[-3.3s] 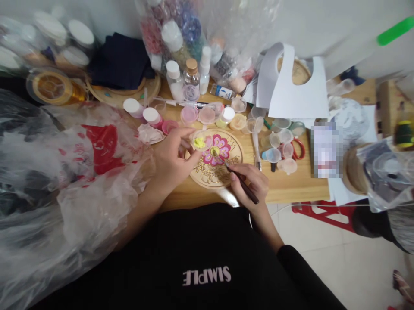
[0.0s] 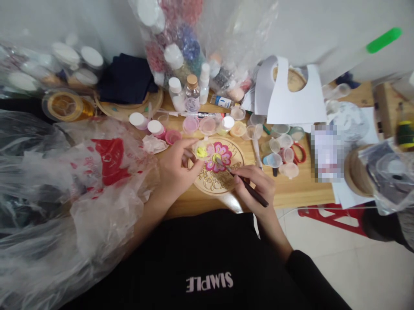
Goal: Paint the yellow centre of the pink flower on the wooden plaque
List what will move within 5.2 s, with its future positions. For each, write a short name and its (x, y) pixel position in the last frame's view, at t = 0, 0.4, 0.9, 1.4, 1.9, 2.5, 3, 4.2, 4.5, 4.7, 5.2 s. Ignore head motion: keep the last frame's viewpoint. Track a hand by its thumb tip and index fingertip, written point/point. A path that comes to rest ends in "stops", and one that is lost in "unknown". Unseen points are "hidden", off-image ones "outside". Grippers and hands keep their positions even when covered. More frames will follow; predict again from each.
small clear cup of yellow paint: (201, 152) (200, 150) (165, 130) (149, 146) (168, 162) (162, 156) (170, 157) stops
dark-handled painting tool: (248, 187) (253, 188) (259, 178) (265, 175) (264, 176) (264, 172) (263, 178) (262, 188) (262, 188) (244, 193) (232, 188)
left hand: (199, 157)/(197, 142) (197, 156)/(198, 142) (182, 134)/(163, 125) (176, 150)/(152, 137) (182, 169)/(167, 160) (175, 162)/(157, 142) (185, 169)/(182, 154) (229, 199)/(225, 197) (229, 198)/(228, 193) (233, 205)/(231, 189) (230, 200)/(232, 186)
right hand: (236, 178)/(230, 175) (239, 177)/(234, 176) (245, 167)/(239, 172) (252, 163)/(246, 166) (251, 163)/(246, 167) (258, 159)/(248, 164) (243, 169)/(245, 167) (247, 175)/(245, 176) (246, 175)/(244, 173) (227, 179)/(226, 175) (220, 174)/(217, 171)

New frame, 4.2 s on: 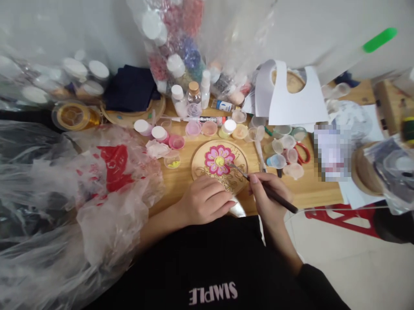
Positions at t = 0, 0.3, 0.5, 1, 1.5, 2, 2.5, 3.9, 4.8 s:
dark-handled painting tool: (267, 189) (267, 190) (250, 195) (238, 191) (224, 186) (223, 184) (226, 188) (228, 192) (249, 175)
left hand: (235, 202)/(231, 200) (234, 201)/(233, 196) (239, 208)/(237, 191) (236, 203)/(238, 189) (220, 190)/(230, 183) (221, 192)/(230, 184) (224, 196)/(234, 191) (231, 201)/(236, 196) (232, 206)/(235, 203)
right hand: (251, 177)/(250, 178) (250, 177)/(249, 176) (231, 182)/(230, 178) (225, 177)/(221, 174) (225, 182)/(215, 173) (227, 113)/(222, 119) (231, 114)/(228, 121) (232, 188)/(216, 175) (232, 171)/(230, 165)

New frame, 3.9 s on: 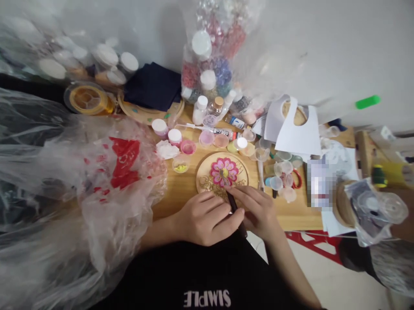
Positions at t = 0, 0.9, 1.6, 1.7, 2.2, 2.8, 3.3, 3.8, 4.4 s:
dark-handled painting tool: (234, 207) (253, 192) stops
left hand: (236, 216)/(241, 212) (236, 221)/(238, 218) stops
right hand: (237, 203)/(224, 188) (237, 185)/(237, 180) stops

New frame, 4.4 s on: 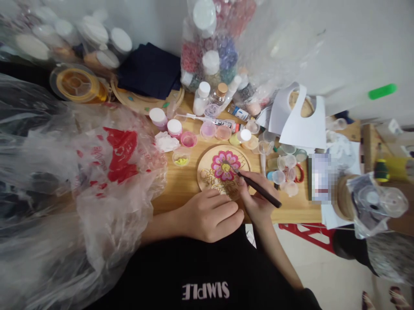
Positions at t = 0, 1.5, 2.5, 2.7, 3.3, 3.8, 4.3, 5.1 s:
dark-handled painting tool: (257, 187) (281, 192) (269, 197) (270, 198) (270, 198) (269, 197) (273, 193) (228, 175)
left hand: (239, 215)/(238, 214) (237, 213)/(240, 215) (238, 212)/(238, 213) (238, 211)/(238, 212) (238, 211)/(238, 213) (238, 212)/(238, 214) (227, 189)/(234, 189) (239, 185)/(241, 182)
right hand: (240, 179)/(239, 174) (258, 183)/(262, 177) (251, 189)/(251, 185) (251, 189)/(252, 185) (251, 189)/(251, 184) (251, 189)/(251, 184) (254, 185)/(254, 181) (230, 177)/(225, 170)

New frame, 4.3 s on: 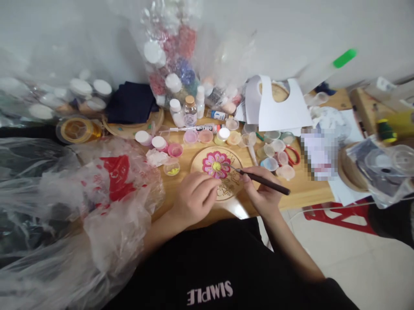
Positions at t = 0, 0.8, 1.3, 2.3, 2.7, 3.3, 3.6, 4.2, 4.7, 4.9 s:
dark-handled painting tool: (261, 180) (211, 172) (215, 184) (202, 179) (201, 180) (201, 181) (202, 179) (195, 172) stops
clear plastic pipette: hidden hidden hidden hidden (170, 119) (177, 115) (220, 118) (260, 149) stops
left hand: (216, 186)/(221, 184) (217, 178)/(219, 175) (220, 185)/(220, 182) (208, 181)/(210, 178) (208, 181)/(210, 179) (207, 182)/(210, 179) (209, 180)/(209, 177) (201, 171)/(202, 170) stops
right hand: (242, 176)/(240, 172) (218, 174)/(213, 169) (209, 125)/(205, 123) (192, 110)/(187, 110) (180, 105)/(183, 115) (183, 111)/(175, 112) (235, 116)/(234, 109) (279, 141)/(277, 147) (274, 143)/(273, 151) (273, 143)/(272, 153)

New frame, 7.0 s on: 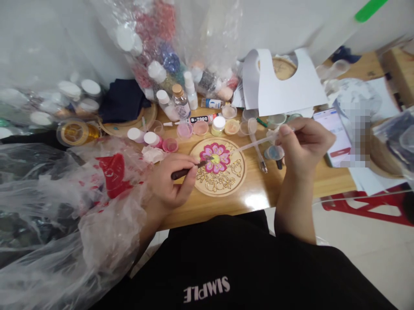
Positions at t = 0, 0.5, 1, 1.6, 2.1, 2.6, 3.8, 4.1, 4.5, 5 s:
dark-handled painting tool: (189, 170) (190, 172) (195, 179) (194, 175) (199, 165) (240, 164) (249, 167) stops
clear plastic pipette: (264, 139) (256, 95) (195, 94) (191, 111) hidden hidden hidden hidden hidden hidden
left hand: (196, 169)/(195, 166) (198, 170)/(199, 170) (203, 176)/(203, 173) (201, 174)/(202, 171) (203, 167)/(204, 162) (204, 168)/(201, 146) (171, 154)/(178, 149) (170, 154)/(178, 149) (170, 154)/(179, 150) (165, 153)/(176, 148)
right hand: (280, 126)/(280, 137) (297, 67)/(291, 72) (200, 92)/(203, 87) (207, 109)/(194, 106) (211, 168)/(202, 164) (228, 166)/(224, 161) (232, 167)/(229, 160) stops

